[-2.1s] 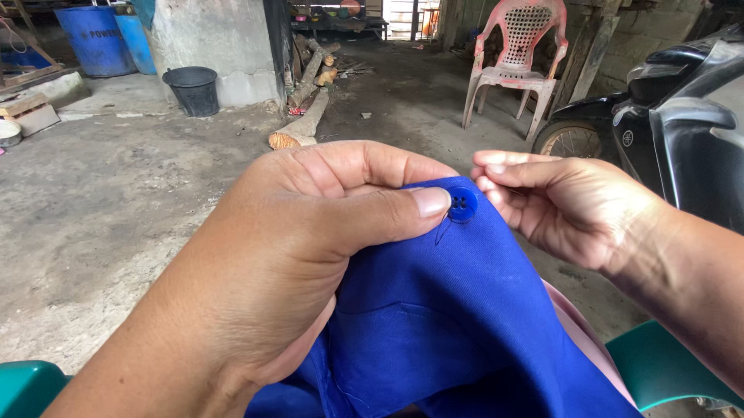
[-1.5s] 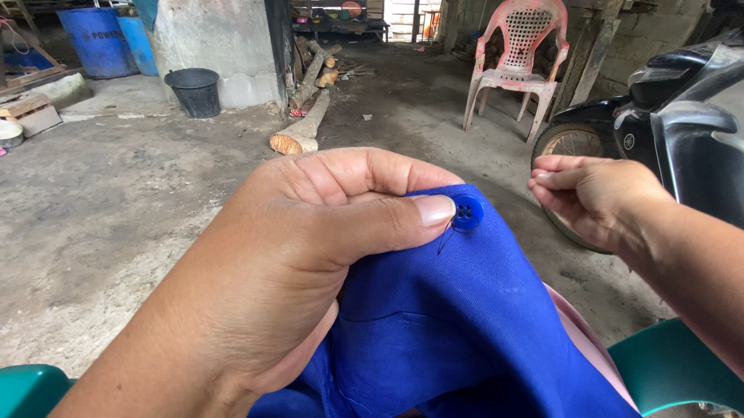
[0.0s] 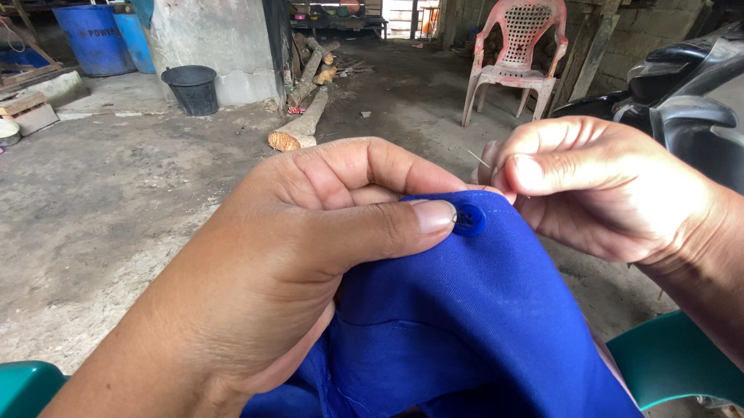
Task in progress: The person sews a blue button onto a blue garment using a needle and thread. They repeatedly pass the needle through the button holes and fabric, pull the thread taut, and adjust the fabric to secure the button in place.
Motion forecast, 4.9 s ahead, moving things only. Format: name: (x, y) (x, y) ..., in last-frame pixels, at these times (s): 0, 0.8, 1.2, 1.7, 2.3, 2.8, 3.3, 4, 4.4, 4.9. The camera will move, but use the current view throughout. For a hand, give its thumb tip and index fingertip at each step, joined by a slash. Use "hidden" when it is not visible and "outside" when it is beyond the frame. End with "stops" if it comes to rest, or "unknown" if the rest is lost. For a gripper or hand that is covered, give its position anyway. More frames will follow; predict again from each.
blue garment: (453, 331) (456, 327) (456, 328) (458, 329) (466, 333) (413, 307) (399, 329) (474, 324) (499, 329) (488, 328)
blue button: (467, 219) (466, 218) (466, 215) (477, 216) (495, 219) (451, 183) (444, 224) (465, 208) (480, 208) (479, 212)
sewing needle with dark thread: (479, 159) (492, 144) (487, 138) hidden hidden hidden hidden (492, 180) hidden hidden
left hand: (439, 220)/(455, 200) (436, 217)/(456, 202) (434, 217)/(453, 201) (455, 226)/(465, 214) (479, 231)/(495, 214) (432, 187)/(455, 164) (424, 231)/(441, 217) (450, 216)/(456, 202) (468, 218)/(477, 214) (461, 221)/(478, 216)
right hand: (522, 157)/(508, 185) (526, 141)/(511, 166) (515, 140)/(505, 159) (491, 154)/(487, 162) (490, 147)/(487, 152) (492, 256)/(469, 250) (492, 228)/(448, 219) (555, 218)/(507, 200) (550, 243)/(512, 193) (524, 259)/(496, 221)

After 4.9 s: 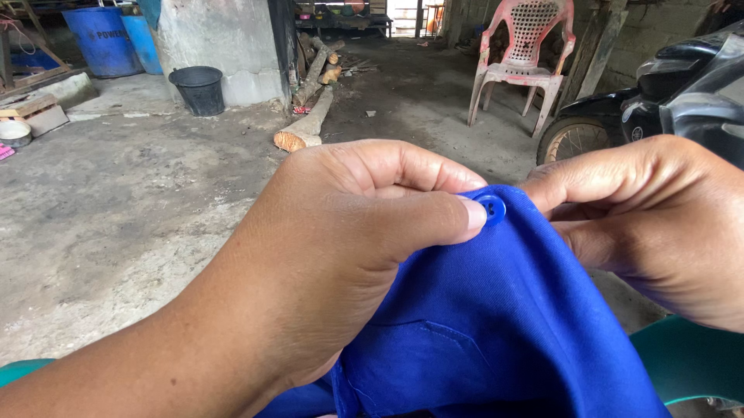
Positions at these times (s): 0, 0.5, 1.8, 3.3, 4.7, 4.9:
blue garment: (500, 325) (495, 326) (490, 329) (465, 335) (455, 327) (444, 322)
blue button: (489, 210) (486, 213) (489, 212) hidden (460, 203) (453, 196)
left hand: (472, 219)/(488, 214) (469, 224)/(481, 219) (467, 225)/(484, 214) (460, 233)/(477, 223) (443, 213)/(454, 206) (440, 203)/(448, 195)
right hand: (533, 257)/(504, 220) (529, 243)/(497, 224) (524, 238)/(492, 217) (490, 249)/(492, 231) (519, 253)/(521, 244) (551, 327)/(550, 317)

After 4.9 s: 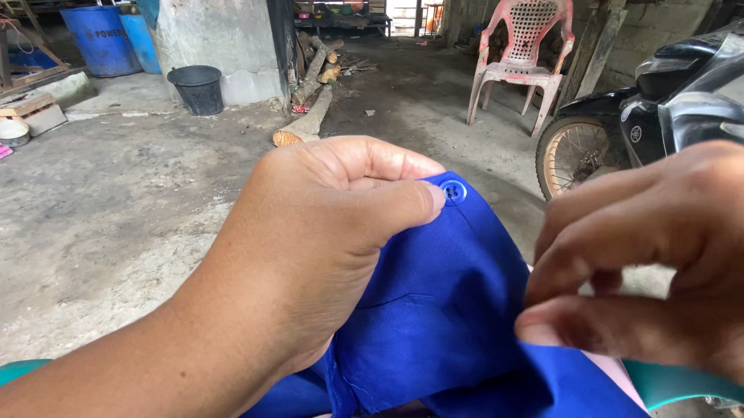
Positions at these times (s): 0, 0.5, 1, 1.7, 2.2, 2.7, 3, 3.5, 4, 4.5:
blue garment: (442, 319) (459, 325) (447, 321) (466, 324) (447, 319) (465, 325) (458, 320) stops
blue button: (452, 193) (470, 195) (460, 188) (474, 193) (452, 180) (474, 186) (465, 183) stops
left hand: (439, 200)/(447, 192) (451, 203)/(463, 196) (451, 193)/(452, 184) (456, 205)/(472, 193) (440, 188)/(442, 178) (453, 193)/(462, 192) (446, 195)/(458, 184) (445, 194)/(456, 178) (450, 201)/(460, 188) (448, 197)/(458, 181)
right hand: (550, 325)/(548, 315) (504, 227)/(503, 212) (536, 259)/(535, 254) (499, 222)/(491, 212) (543, 254)/(554, 242) (491, 226)/(488, 214) (505, 234)/(502, 221) (530, 182)/(532, 188) (509, 239)/(502, 224) (542, 189)/(540, 183)

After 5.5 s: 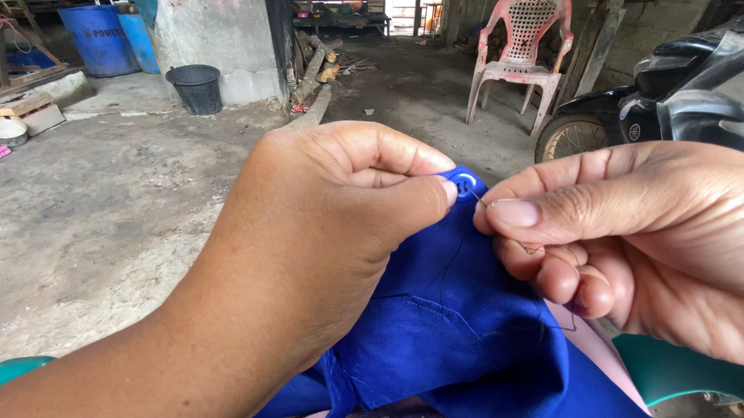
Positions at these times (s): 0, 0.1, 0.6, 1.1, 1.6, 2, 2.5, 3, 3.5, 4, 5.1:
blue garment: (453, 319) (453, 319) (460, 322) (471, 327) (442, 313) (458, 319) (459, 312) (471, 318) stops
blue button: (463, 187) (463, 187) (469, 189) (460, 180) (452, 171) (483, 177) (484, 188) (491, 205) (496, 210) (492, 203) (494, 210)
sewing needle with dark thread: (477, 197) (475, 198) (476, 202) (477, 198) (477, 182) hidden hidden hidden hidden hidden (498, 175)
left hand: (447, 194)/(460, 193) (449, 194)/(463, 190) (452, 198)/(464, 186) (455, 206)/(473, 192) (439, 179)/(449, 174) (459, 194)/(469, 183) (466, 190)/(475, 180) (467, 207)/(479, 196) (468, 211)/(487, 196) (465, 203)/(481, 191) (470, 211)/(483, 194)
right hand: (521, 204)/(494, 224) (519, 205)/(492, 224) (516, 209)/(493, 228) (521, 204)/(501, 223) (533, 194)/(521, 195) (513, 193)/(520, 196) (531, 123)/(431, 180) (506, 180)/(469, 206) (502, 192)/(463, 210) (509, 145)/(495, 158) (543, 183)/(514, 194)

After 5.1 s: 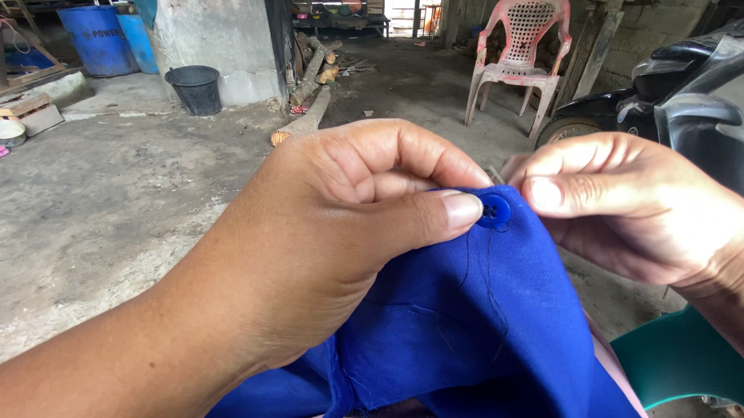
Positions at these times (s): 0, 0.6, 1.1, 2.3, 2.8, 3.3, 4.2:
blue garment: (471, 323) (470, 324) (468, 322) (463, 320) (457, 315) (440, 320) (439, 314)
blue button: (493, 211) (493, 210) (493, 206) (485, 206) (473, 194) (446, 199) (440, 195)
sewing needle with dark thread: (498, 175) (499, 138) (498, 145) hidden hidden hidden (504, 106)
left hand: (469, 212)/(482, 195) (462, 209)/(482, 191) (466, 206)/(485, 175) (463, 211)/(478, 181) (454, 197)/(468, 187) (426, 205)/(440, 205) (425, 201)/(434, 204)
right hand: (542, 183)/(514, 195) (532, 147)/(510, 160) (526, 154)/(507, 165) (547, 141)/(547, 151) (559, 125)/(542, 142) (470, 223)/(456, 175) (523, 165)/(519, 151)

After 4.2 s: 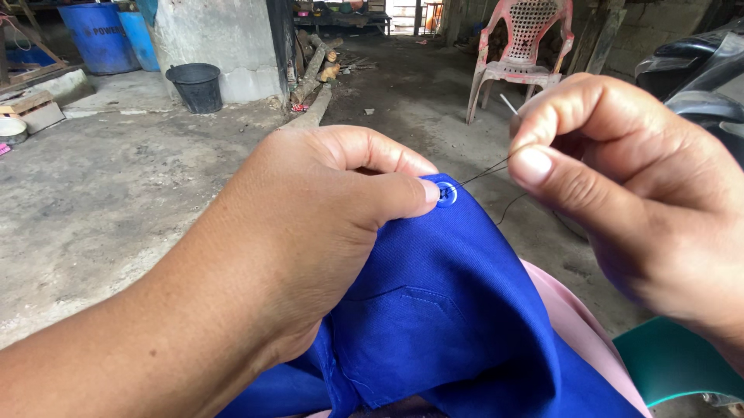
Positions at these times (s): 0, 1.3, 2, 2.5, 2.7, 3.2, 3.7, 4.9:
blue garment: (442, 313) (424, 310) (404, 305) (440, 312) (444, 313) (445, 316) (443, 310) (455, 316)
blue button: (444, 194) (417, 189) (411, 175) (440, 178) (446, 181) (447, 183) (446, 176) (462, 186)
sewing needle with dark thread: (509, 106) (618, 14) (535, 86) (491, 125) (481, 136) (508, 175) hidden hidden
left hand: (428, 200)/(438, 204) (414, 189)/(418, 187) (405, 173)/(398, 160) (422, 176)/(417, 161) (425, 183)/(424, 172) (423, 189)/(426, 174) (423, 183)/(424, 171) (439, 192)/(441, 185)
right hand: (528, 165)/(523, 151) (692, 102)/(678, 108) (553, 336)/(533, 317) (484, 187)/(482, 174) (477, 192)/(478, 181) (509, 147)/(504, 146) (523, 144)/(513, 143) (534, 159)/(536, 166)

